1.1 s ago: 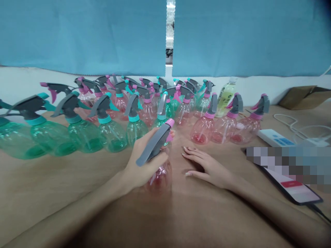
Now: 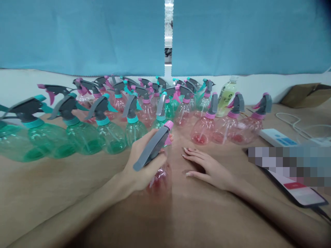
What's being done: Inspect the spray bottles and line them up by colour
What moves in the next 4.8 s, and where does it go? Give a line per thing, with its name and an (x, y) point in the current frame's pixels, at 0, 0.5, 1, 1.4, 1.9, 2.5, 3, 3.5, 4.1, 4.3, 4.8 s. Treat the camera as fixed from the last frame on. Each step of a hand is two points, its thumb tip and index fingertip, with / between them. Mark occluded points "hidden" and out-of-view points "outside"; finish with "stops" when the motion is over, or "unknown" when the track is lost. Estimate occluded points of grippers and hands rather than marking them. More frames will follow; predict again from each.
left hand: (163, 152)/(167, 147) (161, 154)/(162, 152) (164, 151)/(169, 141) (165, 150)/(169, 141) (165, 150)/(165, 148) (166, 150)/(166, 145) (165, 149)/(166, 146) (162, 151)/(164, 150) (165, 149)/(165, 151) (165, 149)/(163, 153) (166, 150)/(166, 149)

